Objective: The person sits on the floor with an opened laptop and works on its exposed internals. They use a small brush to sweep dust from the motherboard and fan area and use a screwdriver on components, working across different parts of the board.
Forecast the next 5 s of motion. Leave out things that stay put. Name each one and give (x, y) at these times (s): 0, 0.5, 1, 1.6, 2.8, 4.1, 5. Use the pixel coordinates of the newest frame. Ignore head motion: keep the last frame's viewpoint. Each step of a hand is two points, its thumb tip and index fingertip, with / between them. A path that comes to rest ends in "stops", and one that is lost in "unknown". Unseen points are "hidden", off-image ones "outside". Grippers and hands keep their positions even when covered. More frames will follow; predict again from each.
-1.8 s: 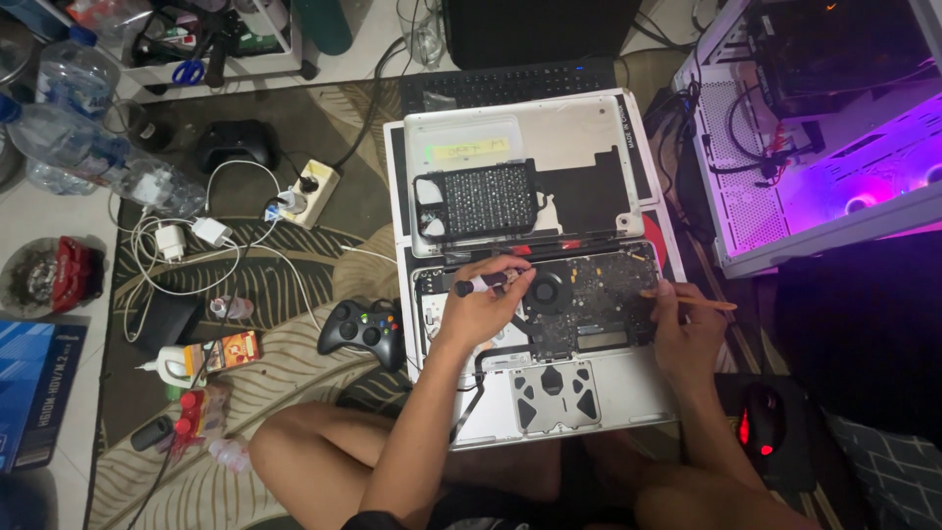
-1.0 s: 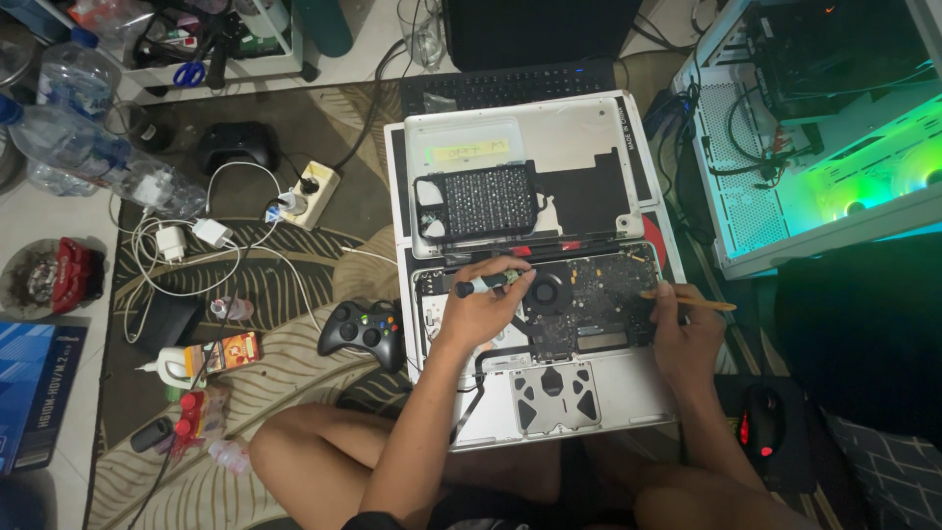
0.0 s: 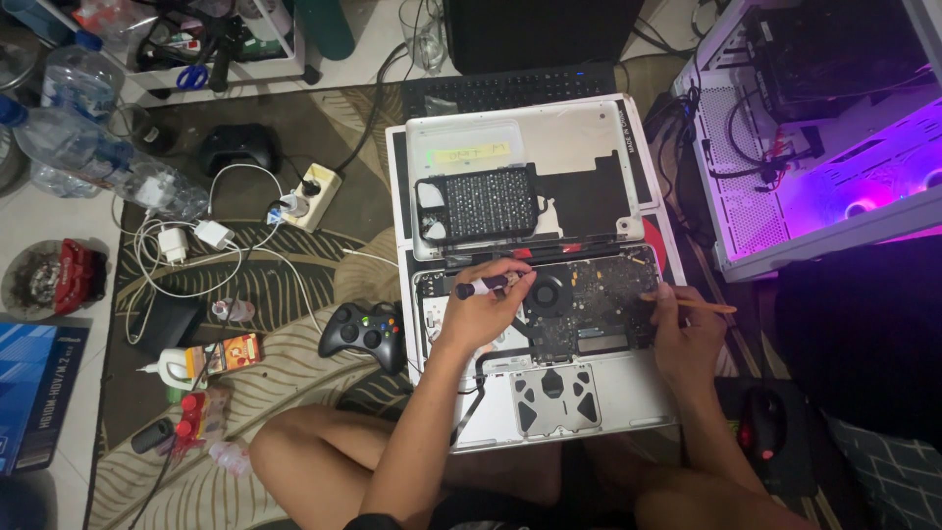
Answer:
screwdriver with black and white handle: (489, 284) (488, 284) (486, 280) (488, 270) (509, 250) stops
left hand: (528, 280)/(530, 275) (525, 280)/(529, 276) (527, 282)/(527, 281) (537, 287)/(525, 285) (537, 281)/(507, 309) stops

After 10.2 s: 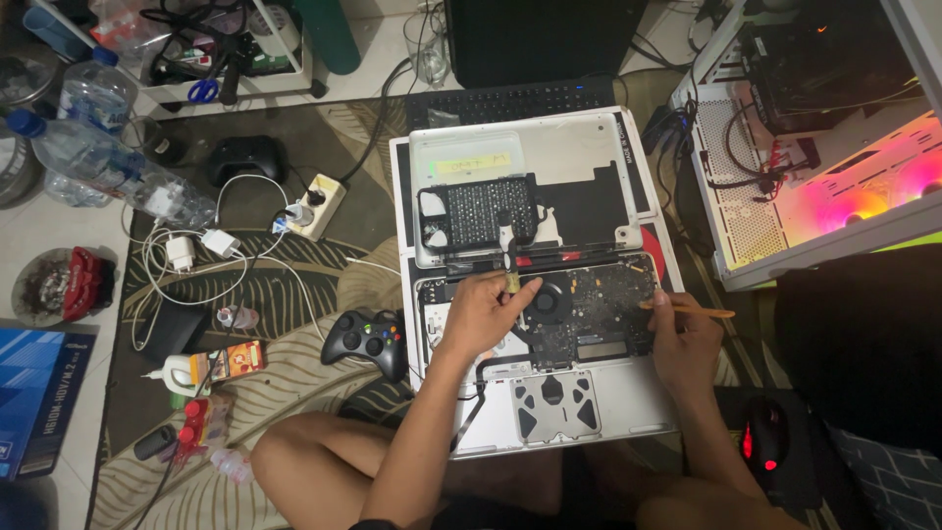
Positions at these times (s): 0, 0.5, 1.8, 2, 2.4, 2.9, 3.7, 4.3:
small orange-handled brush: (686, 309) (686, 309) (695, 316) (692, 316) (692, 317) (689, 319) (688, 318) (700, 330)
right hand: (662, 293)/(649, 310) (660, 294)/(648, 308) (666, 301)/(654, 319) (661, 302)/(654, 323) (665, 306)/(652, 319) (661, 305)/(657, 304) (677, 306)/(656, 315) (685, 318)/(664, 335)

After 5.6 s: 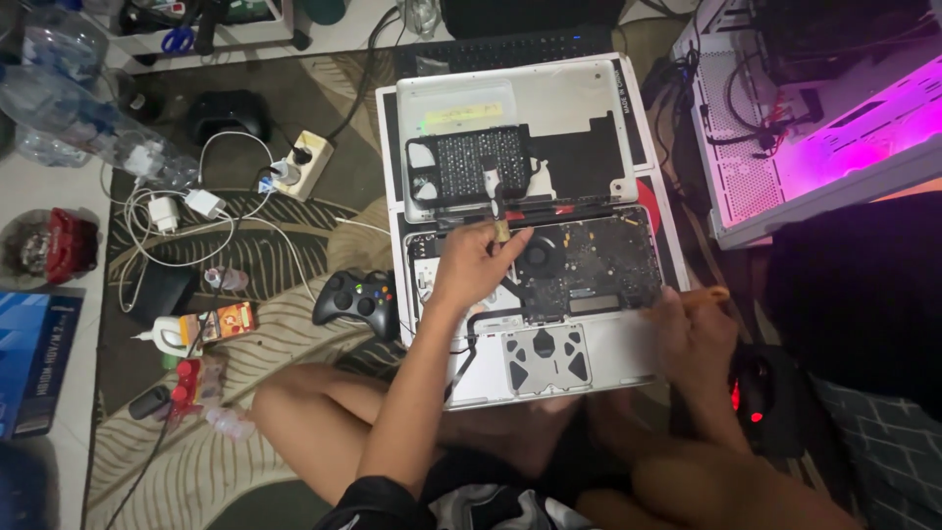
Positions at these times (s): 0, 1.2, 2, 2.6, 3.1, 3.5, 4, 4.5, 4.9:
small orange-handled brush: (689, 299) (627, 283) (593, 296) (575, 256) (580, 263) (583, 258) stops
screwdriver with black and white handle: (496, 203) (499, 203) (499, 203) (490, 192) (487, 191) (477, 200) (488, 218) stops
left hand: (530, 237)/(499, 266) (530, 237)/(495, 265) (532, 237)/(497, 264) (522, 221)/(504, 258) (522, 223)/(501, 262) (516, 223)/(502, 259) (530, 238)/(501, 263) stops
right hand: (666, 296)/(659, 320) (616, 271)/(614, 287) (575, 293)/(573, 307) (550, 270)/(562, 280) (557, 261)/(558, 277) (566, 256)/(560, 269) (568, 253)/(567, 275) (573, 250)/(576, 280) (569, 252)/(562, 256)

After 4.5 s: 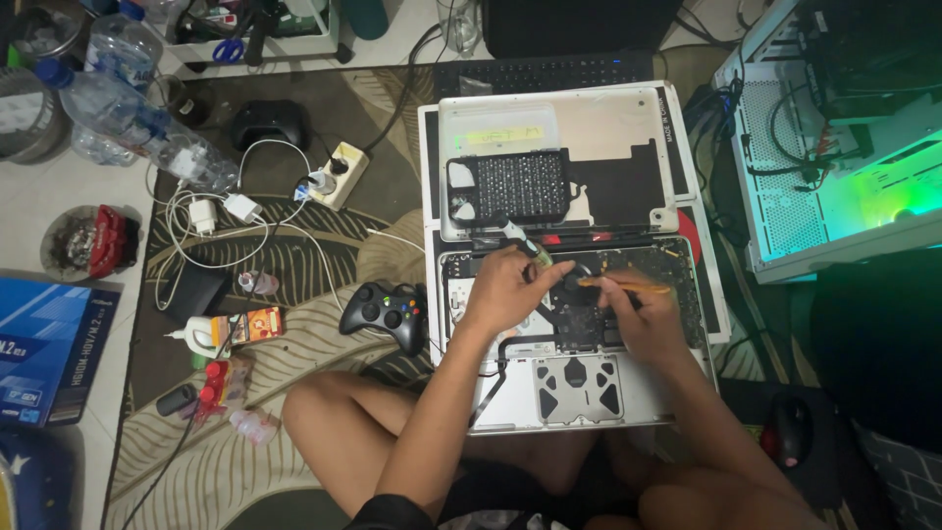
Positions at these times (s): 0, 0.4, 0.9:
right hand: (606, 280)/(607, 310) (602, 282)/(594, 285) (594, 292)/(591, 294)

